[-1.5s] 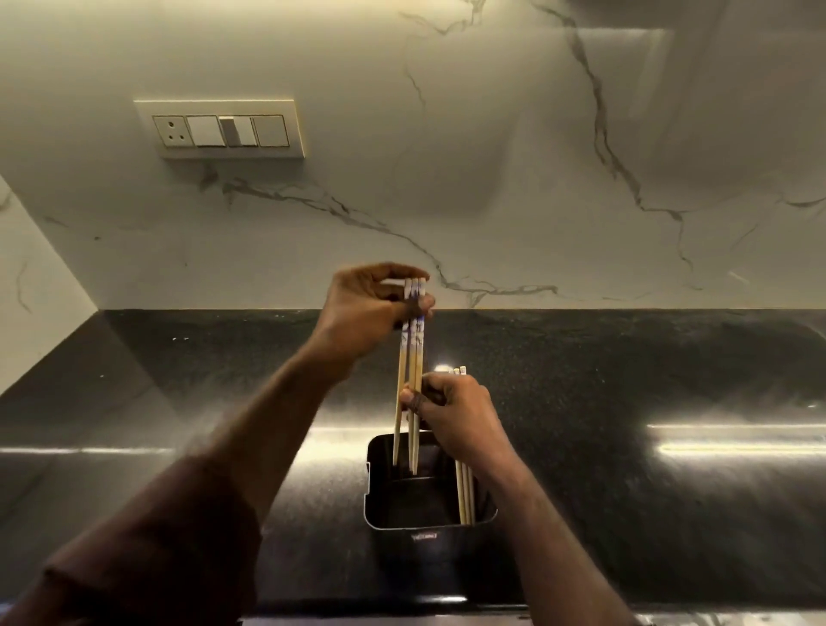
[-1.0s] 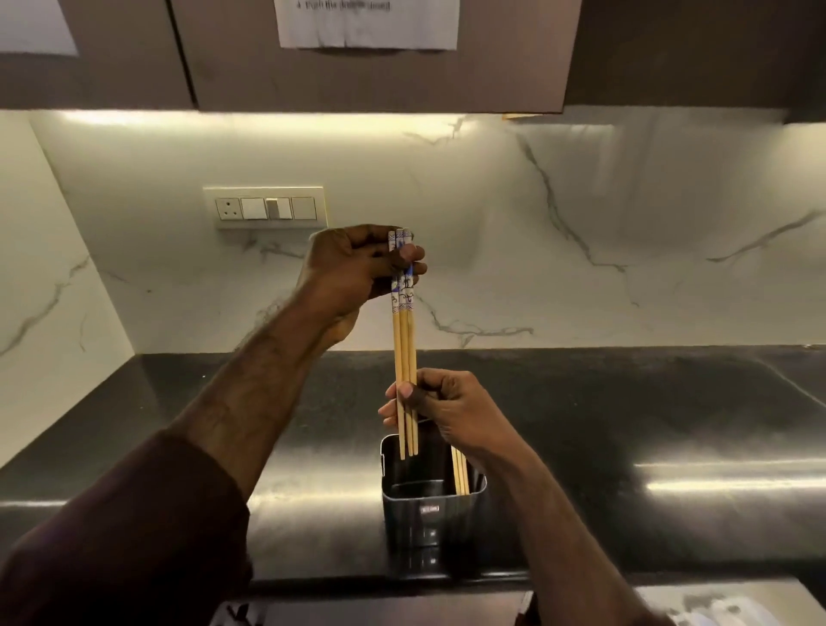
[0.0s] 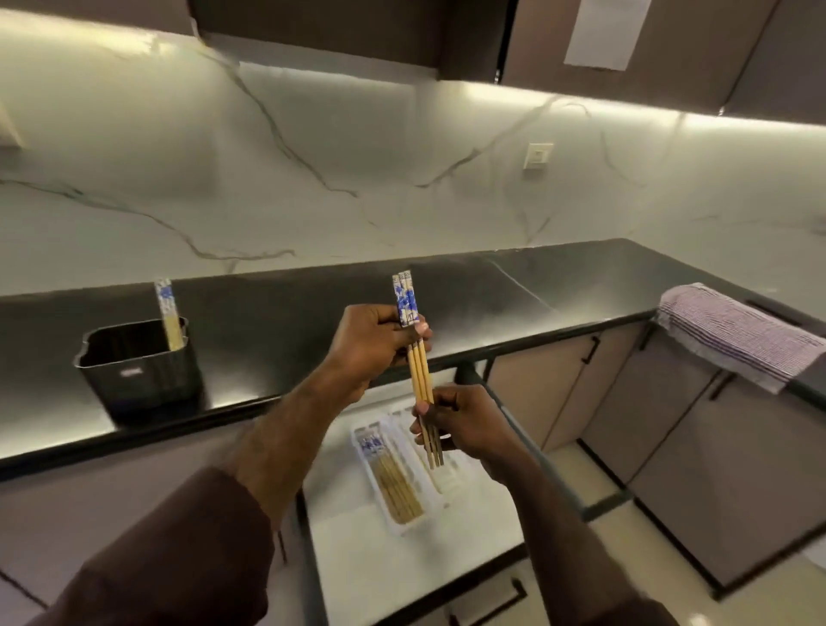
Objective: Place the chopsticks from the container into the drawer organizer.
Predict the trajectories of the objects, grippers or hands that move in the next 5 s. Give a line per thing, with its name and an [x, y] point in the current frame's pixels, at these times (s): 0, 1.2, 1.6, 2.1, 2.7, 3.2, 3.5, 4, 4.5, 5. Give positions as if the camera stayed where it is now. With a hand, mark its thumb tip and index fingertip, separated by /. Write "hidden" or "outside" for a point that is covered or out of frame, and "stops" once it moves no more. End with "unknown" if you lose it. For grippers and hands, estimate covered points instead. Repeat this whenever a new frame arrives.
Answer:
bunch of wooden chopsticks with blue-patterned tops: [418, 369] [426, 469] [419, 480] [419, 479] [429, 464] [421, 448] stops
left hand: [423, 327]/[424, 322] [438, 442]/[426, 427] [430, 447]/[425, 437] [433, 451]/[428, 435] [439, 419]/[439, 417] [421, 332]/[424, 312] [314, 274]/[316, 243] [20, 310]/[24, 266] [106, 310]/[110, 283] [153, 287]/[136, 258]
right hand: [416, 403]/[413, 415] [437, 462]/[441, 469] [433, 456]/[437, 462] [427, 455]/[428, 450] [439, 421]/[435, 421] [444, 332]/[431, 322] [348, 260]/[332, 247] [57, 299]/[40, 279] [138, 303]/[141, 289] [159, 296]/[167, 279]

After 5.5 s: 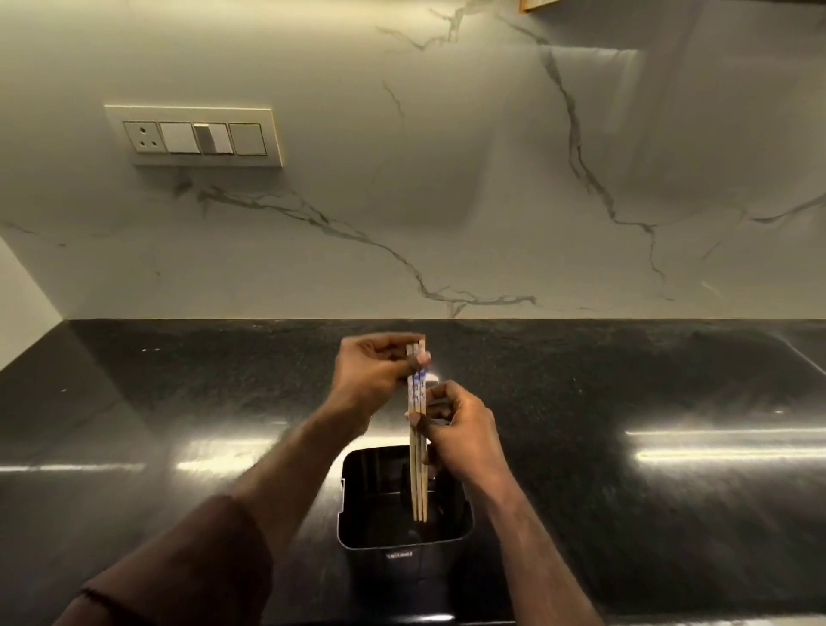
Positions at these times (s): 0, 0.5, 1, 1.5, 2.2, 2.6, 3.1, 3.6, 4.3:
bunch of wooden chopsticks with blue-patterned tops: [418, 432] [378, 351] [433, 621] outside outside outside outside outside outside
left hand: [426, 360]/[423, 341] [373, 233]/[371, 198] [430, 479]/[421, 433] outside outside outside outside outside outside
right hand: [413, 413]/[418, 401] [382, 435]/[376, 429] outside outside outside outside outside outside outside

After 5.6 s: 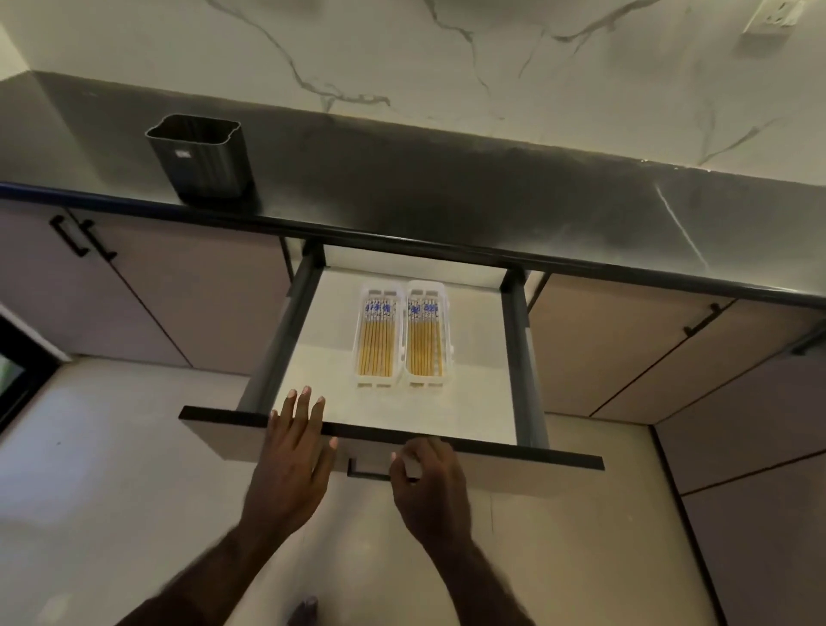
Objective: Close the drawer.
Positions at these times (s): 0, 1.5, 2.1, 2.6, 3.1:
kitchen drawer with black handle: [394, 394] [402, 355] [404, 305] [407, 283] [412, 283]
left hand: [335, 440]/[320, 398] [332, 384]/[313, 347] [351, 303]/[340, 273] [362, 252]/[346, 219] [362, 254]/[347, 219]
right hand: [391, 460]/[399, 458] [394, 424]/[396, 408] [405, 335]/[405, 328] [411, 303]/[411, 290] [415, 298]/[415, 294]

